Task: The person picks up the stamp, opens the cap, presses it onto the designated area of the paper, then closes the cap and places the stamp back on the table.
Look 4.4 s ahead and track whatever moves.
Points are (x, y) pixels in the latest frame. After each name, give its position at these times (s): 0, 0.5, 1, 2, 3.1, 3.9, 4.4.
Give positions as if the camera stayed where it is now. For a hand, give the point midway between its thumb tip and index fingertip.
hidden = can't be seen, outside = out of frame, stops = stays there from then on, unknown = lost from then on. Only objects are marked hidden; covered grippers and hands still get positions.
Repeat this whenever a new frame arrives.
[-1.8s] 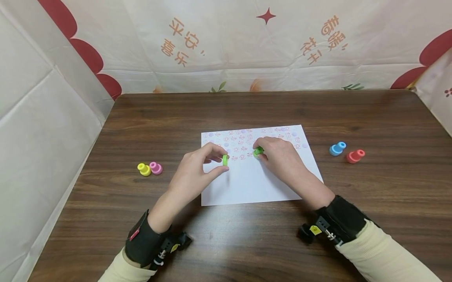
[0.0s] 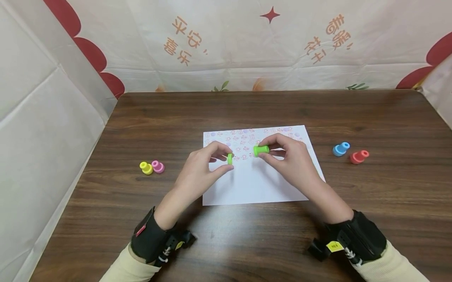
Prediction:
green stamp: (261, 150) (256, 155) (250, 159) (248, 161) (222, 149) (158, 132) (140, 140)
green stamp cap: (230, 159) (233, 160) (237, 160) (239, 163) (216, 152) (160, 137) (144, 143)
left hand: (239, 161) (243, 161) (247, 162) (250, 163) (226, 152) (168, 135) (151, 140)
right hand: (268, 151) (262, 156) (256, 160) (254, 162) (272, 156) (307, 149) (331, 148)

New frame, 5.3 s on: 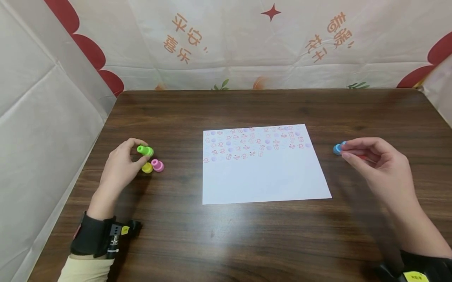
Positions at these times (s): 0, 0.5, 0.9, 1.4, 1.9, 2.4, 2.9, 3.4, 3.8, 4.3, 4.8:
green stamp: (144, 150) (150, 151) (156, 153) stops
green stamp cap: (149, 153) (155, 153) (158, 157) stops
red stamp: (363, 157) (363, 157) (363, 157) (363, 157) (363, 157) (361, 156) (362, 160) (356, 158) (343, 155) (322, 148) (300, 142)
red stamp cap: (356, 159) (356, 159) (356, 159) (356, 159) (356, 159) (355, 158) (355, 163) (347, 161) (334, 156) (313, 150) (291, 145)
left hand: (153, 151) (159, 151) (160, 153) (156, 151) (156, 148) (160, 147) (165, 148) (173, 147) (184, 147) (198, 148) (212, 149)
right hand: (353, 151) (356, 151) (360, 151) (369, 148) (377, 144) (369, 154) (367, 159) (363, 156) (350, 153) (328, 149) (307, 145)

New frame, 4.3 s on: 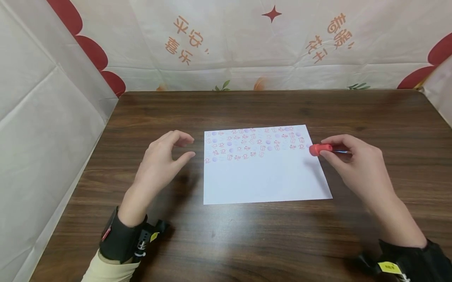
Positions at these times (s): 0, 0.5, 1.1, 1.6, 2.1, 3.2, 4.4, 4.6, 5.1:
red stamp: (322, 149) (300, 145) (280, 150) (267, 157) (257, 164) (275, 157) (276, 146) (274, 147) (271, 150)
red stamp cap: (313, 150) (291, 147) (272, 152) (259, 157) (249, 165) (226, 160) stops
left hand: (200, 148) (213, 150) (230, 155) (242, 161) (253, 167) (236, 161) (233, 161) stops
right hand: (328, 149) (307, 146) (289, 151) (277, 159) (266, 166) (281, 158) (282, 149) (280, 151) (277, 153)

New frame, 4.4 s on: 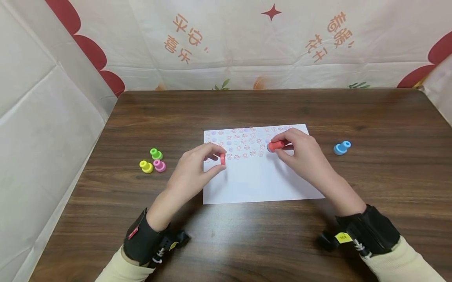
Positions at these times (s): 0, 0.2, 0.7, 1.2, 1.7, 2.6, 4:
red stamp: (276, 146) (274, 147) (270, 149) (268, 150) (267, 150) (267, 150) (270, 143)

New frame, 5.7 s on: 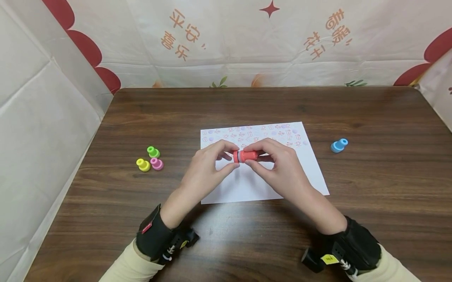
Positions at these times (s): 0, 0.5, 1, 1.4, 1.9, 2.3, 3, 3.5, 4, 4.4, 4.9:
red stamp: (248, 156) (246, 157) (244, 156) (236, 152) (221, 143) (199, 135) (156, 129) (139, 133) (137, 144) (140, 145) (142, 140)
red stamp cap: (236, 157) (236, 158) (234, 158) (228, 154) (214, 147) (198, 140) (161, 132) (145, 138) (142, 146) stops
left hand: (246, 158) (247, 159) (246, 159) (239, 155) (224, 146) (207, 139) (167, 131) (151, 138) (145, 147) stops
right hand: (252, 158) (250, 159) (252, 157) (258, 155) (273, 149) (286, 145) (309, 142) (317, 143) (326, 145) (327, 143) (334, 138)

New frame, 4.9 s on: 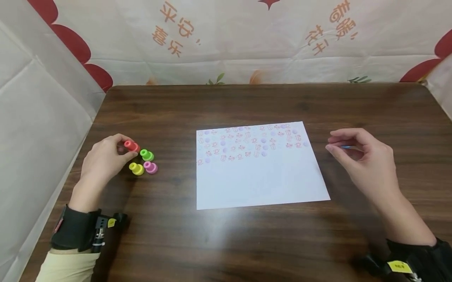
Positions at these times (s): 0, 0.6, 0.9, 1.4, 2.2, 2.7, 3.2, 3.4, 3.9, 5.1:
blue stamp: (345, 146) (345, 146) (345, 146) (345, 146) (340, 149) (340, 149) (328, 148) (319, 147) (299, 142) (262, 164)
left hand: (140, 150) (142, 153) (137, 153) (133, 150) (162, 154) (189, 157) (202, 159) (206, 158) (221, 154) (265, 166)
right hand: (336, 142) (345, 139) (351, 140) (362, 136) (350, 146) (348, 148) (336, 148) (327, 149) (308, 144) (273, 168)

